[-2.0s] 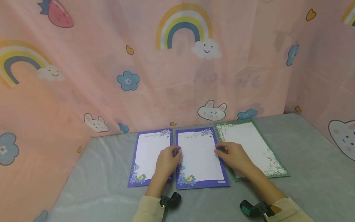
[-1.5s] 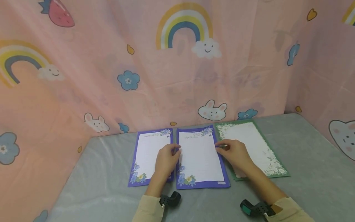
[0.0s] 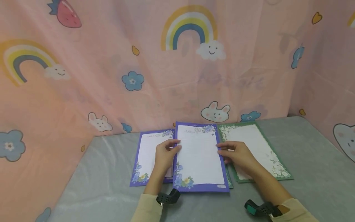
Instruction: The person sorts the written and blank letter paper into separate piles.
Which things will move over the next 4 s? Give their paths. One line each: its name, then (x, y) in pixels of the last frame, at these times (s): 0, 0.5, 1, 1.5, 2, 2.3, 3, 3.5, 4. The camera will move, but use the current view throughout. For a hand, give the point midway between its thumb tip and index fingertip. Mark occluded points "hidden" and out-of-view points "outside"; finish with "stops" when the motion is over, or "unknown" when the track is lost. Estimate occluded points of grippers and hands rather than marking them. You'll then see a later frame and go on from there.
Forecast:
purple-bordered written letter sheet: (199, 157) (196, 150) (185, 141) (163, 132) (152, 133) (152, 136) (150, 145) (153, 153) (154, 156)
left hand: (185, 143) (180, 141) (168, 134) (147, 132) (138, 131) (136, 133) (138, 139) (142, 144) (143, 148)
right hand: (221, 148) (221, 144) (211, 133) (186, 127) (174, 127) (176, 129) (171, 140) (172, 146) (174, 149)

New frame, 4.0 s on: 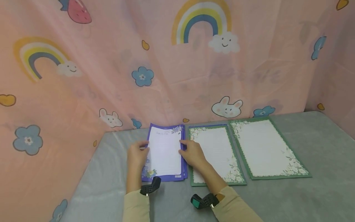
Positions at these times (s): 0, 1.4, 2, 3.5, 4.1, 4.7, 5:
green-bordered blank letter sheet: (214, 154) (214, 154) (214, 154) (214, 154) (215, 154) (218, 152) (222, 152)
left hand: (153, 144) (156, 146) (157, 143) (202, 150) stops
right hand: (184, 145) (186, 144) (184, 143) (238, 142) (235, 143) (238, 142) (242, 141)

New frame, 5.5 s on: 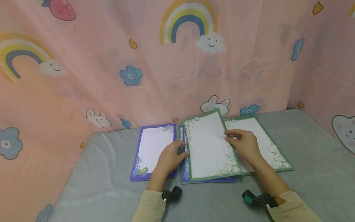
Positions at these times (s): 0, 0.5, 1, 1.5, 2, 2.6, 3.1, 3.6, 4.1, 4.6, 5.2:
green-bordered blank letter sheet: (210, 145) (208, 145) (211, 141) (223, 132) (246, 124) (254, 127) (258, 134) (255, 140) (251, 143) stops
left hand: (192, 148) (192, 142) (192, 137) (202, 128) (222, 116) (232, 123) (246, 138) (240, 144) (237, 145) (236, 146) (235, 147)
right hand: (230, 135) (229, 132) (234, 126) (248, 118) (272, 110) (281, 111) (282, 119) (278, 127) (271, 131) (270, 134) (267, 134)

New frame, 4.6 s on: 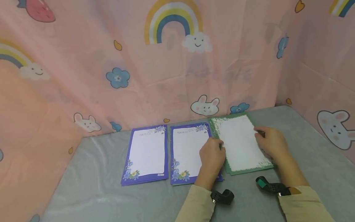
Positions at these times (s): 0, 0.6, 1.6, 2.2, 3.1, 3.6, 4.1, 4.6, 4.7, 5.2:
left hand: (227, 144) (225, 145) (228, 144) (201, 140) (178, 146) stops
right hand: (259, 131) (257, 132) (252, 129) (229, 130) (214, 142) (214, 141) (215, 143) (218, 142) (219, 142) (220, 138)

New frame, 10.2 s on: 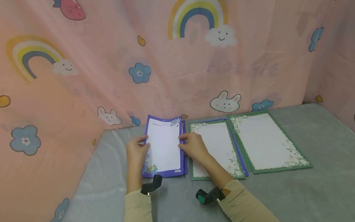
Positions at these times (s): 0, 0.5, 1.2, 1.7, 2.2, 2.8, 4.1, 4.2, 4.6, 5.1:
green-bordered blank letter sheet: (214, 149) (214, 149) (214, 149) (214, 149) (214, 149) (214, 149) (215, 152) (215, 153) (216, 149) (220, 142)
left hand: (153, 139) (157, 141) (156, 143) (157, 144) (160, 135) (189, 140) (200, 146) (200, 146) (200, 143) (204, 138)
right hand: (183, 141) (185, 144) (187, 145) (187, 145) (199, 139) (232, 139) (236, 142) (236, 141) (237, 139) (246, 134)

